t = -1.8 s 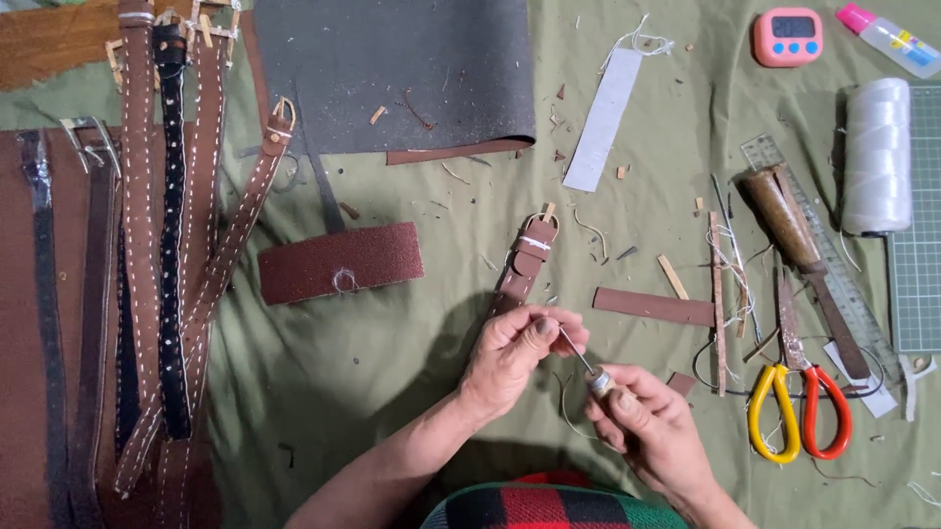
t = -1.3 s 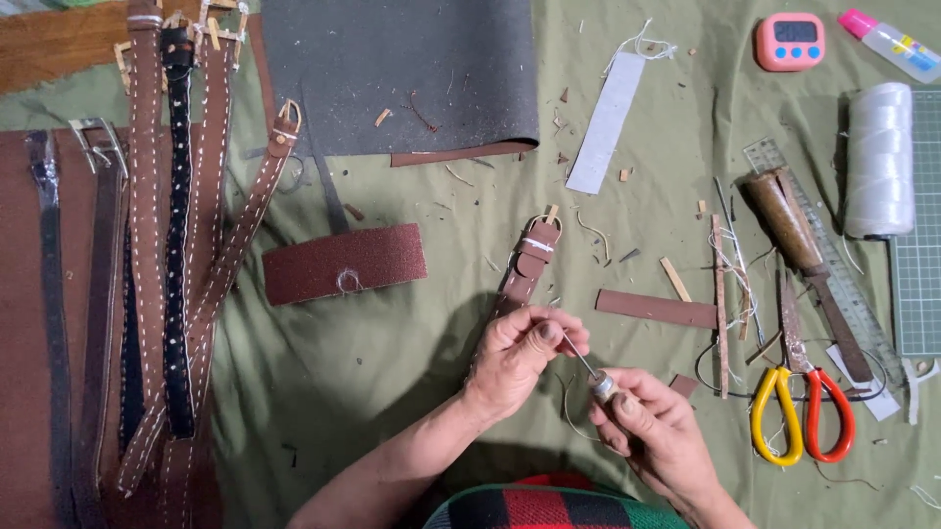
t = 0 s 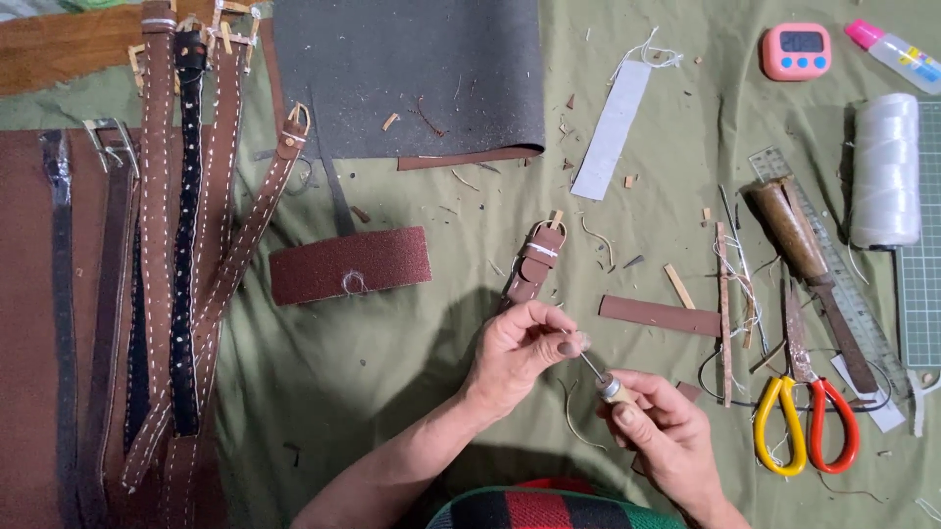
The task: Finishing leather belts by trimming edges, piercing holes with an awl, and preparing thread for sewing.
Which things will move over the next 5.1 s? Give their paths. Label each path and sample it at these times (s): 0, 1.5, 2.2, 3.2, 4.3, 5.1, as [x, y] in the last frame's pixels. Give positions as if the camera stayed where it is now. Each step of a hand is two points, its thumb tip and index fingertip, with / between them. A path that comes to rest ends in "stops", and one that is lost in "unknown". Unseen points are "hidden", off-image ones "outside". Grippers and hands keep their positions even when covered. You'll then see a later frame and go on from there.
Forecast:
wooden-handled awl: [613, 391] [615, 395] [619, 410] [630, 415] [622, 417] [622, 415]
tiny leather piece: [573, 342] [573, 346] [575, 358] [588, 360] [585, 368] [582, 366]
left hand: [577, 347]/[569, 329] [574, 354]/[569, 336] [566, 357]/[594, 342] [584, 371]/[598, 339] [582, 371]/[589, 356] [582, 372]/[587, 354]
right hand: [620, 413]/[608, 380] [617, 422]/[616, 384] [624, 437]/[619, 399] [633, 443]/[631, 403] [624, 445]/[627, 405] [617, 445]/[633, 401]

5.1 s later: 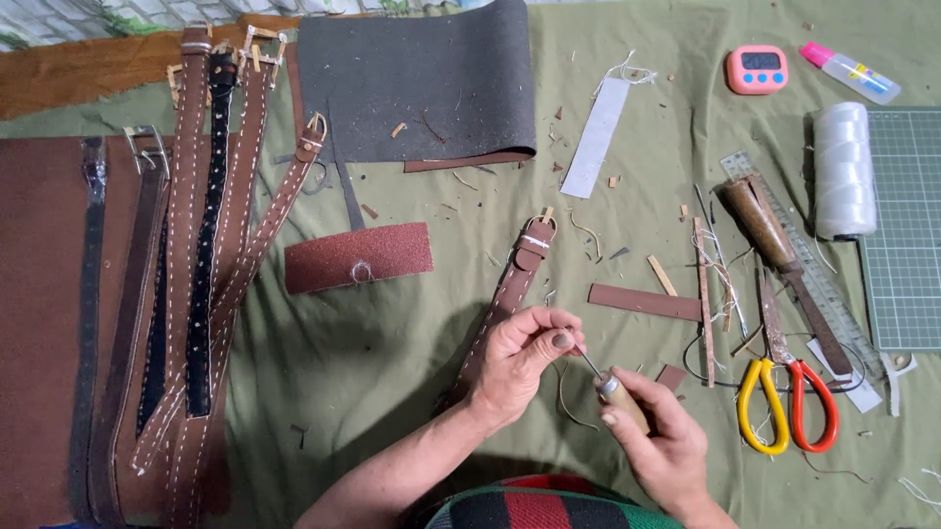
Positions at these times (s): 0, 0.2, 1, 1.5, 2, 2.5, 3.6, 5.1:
right hand: [606, 417]/[620, 375] [615, 415]/[609, 382] [630, 398]/[602, 377] [618, 407]/[597, 375] [622, 401]/[604, 371] [614, 409]/[619, 368] [605, 398]/[627, 362] [619, 396]/[595, 384]

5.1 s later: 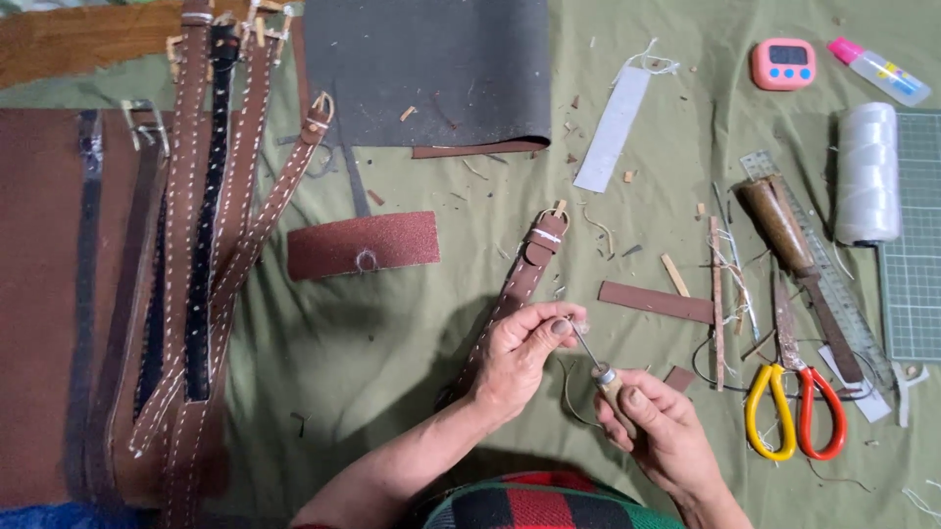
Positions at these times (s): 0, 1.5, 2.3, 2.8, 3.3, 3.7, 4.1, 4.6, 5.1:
wooden-handled awl: [607, 381] [649, 356] stops
left hand: [567, 324]/[576, 311] [563, 325]/[562, 318] [529, 242]/[523, 240] [559, 249]/[540, 235] [555, 257]/[539, 235] [557, 258]/[547, 233] [558, 259]/[550, 236] [555, 259]/[546, 238] [548, 251]/[544, 237]
right hand: [626, 396]/[601, 382] [584, 358]/[581, 338] [591, 304]/[588, 301] [596, 303]/[594, 300] [574, 253]/[569, 252] [567, 252]/[568, 249] [568, 251]/[576, 249] [568, 246]/[560, 240] [568, 250]/[579, 231]

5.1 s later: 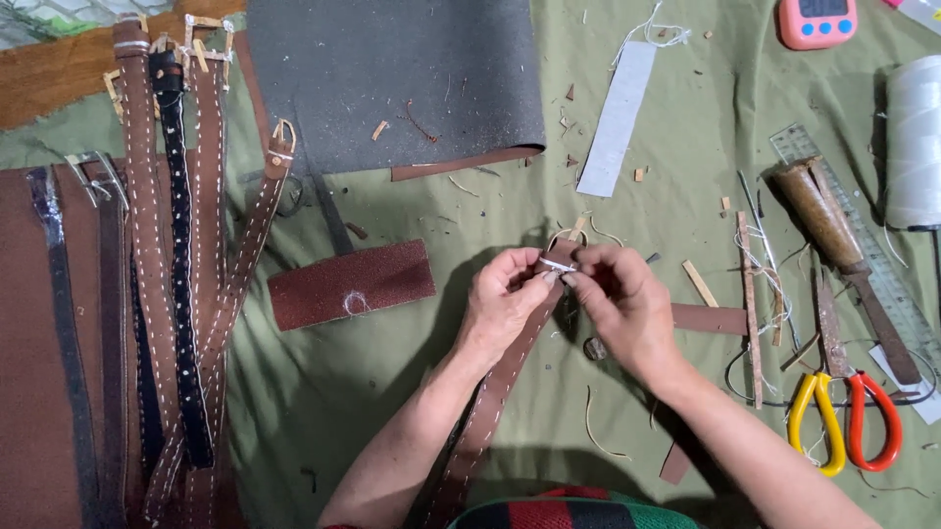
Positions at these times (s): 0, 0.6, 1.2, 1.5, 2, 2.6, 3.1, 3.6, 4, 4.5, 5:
brown stitched belt with rounded buckle: [501, 379] [501, 387] [502, 389] [501, 390] [512, 381] [531, 379] [528, 383] [525, 377] [526, 380] [508, 373] [490, 406]
left hand: [551, 277]/[545, 259] [555, 281]/[547, 262] [561, 288]/[553, 263] [557, 286]/[552, 262] [548, 281]/[537, 256] [554, 280]/[546, 250] [556, 282]/[549, 252] [554, 280]/[547, 251] [556, 285]/[549, 255] [539, 282]/[531, 256] [528, 284]/[525, 261]
right hand: [574, 278]/[584, 256] [572, 281]/[602, 241] [571, 282]/[601, 244] [570, 281]/[598, 243] [718, 282]/[733, 249] [793, 294]/[800, 271] [822, 313]/[837, 290] [785, 326]/[796, 305] outside [847, 298]/[863, 284] [899, 215]/outside

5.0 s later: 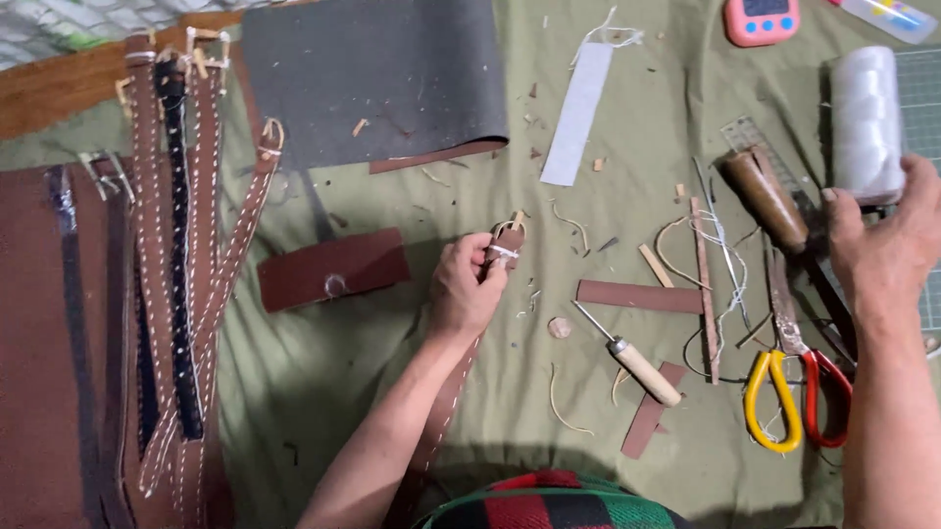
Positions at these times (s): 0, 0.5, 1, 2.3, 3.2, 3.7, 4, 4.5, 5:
brown stitched belt with rounded buckle: [456, 379] [455, 387] [504, 251] [472, 346] stops
spool of white thread: [866, 125] [870, 125] hidden [655, 293] [685, 420] [931, 309] [787, 305] [619, 351] [669, 290]
left hand: [493, 267]/[492, 245] [494, 262]/[488, 244] [492, 280]/[482, 254] [598, 392]/[597, 391] [190, 434]/[217, 457] unknown
right hand: [836, 196]/[904, 164] [838, 178]/[892, 163] unknown

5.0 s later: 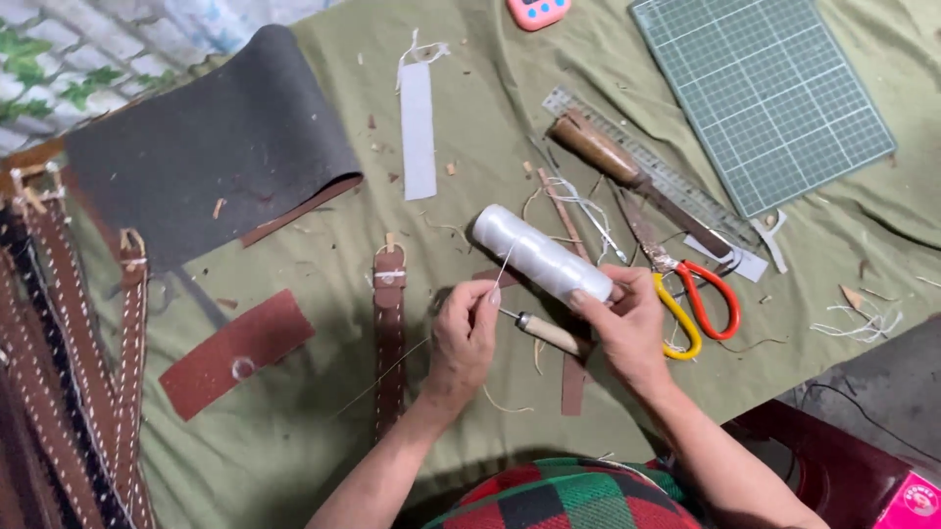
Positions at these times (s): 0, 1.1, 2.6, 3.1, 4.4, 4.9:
spool of white thread: [543, 257] [535, 278] stops
scissors with yellow and red handles: [666, 266] [693, 303] [642, 364] [632, 323] [604, 326] [604, 326]
length of white thread: hidden hidden [378, 375] [352, 402] [350, 391] [459, 371]
left hand: [493, 292]/[496, 286] [488, 328]/[493, 327] [469, 325]/[472, 328] [427, 360]/[435, 355] [459, 402]/[455, 396] [318, 432]/[322, 422]
right hand: [580, 297]/[607, 277] [709, 333]/[705, 295] [652, 389]/[633, 338] [581, 322]/[583, 279] [509, 383]/[502, 378] unknown

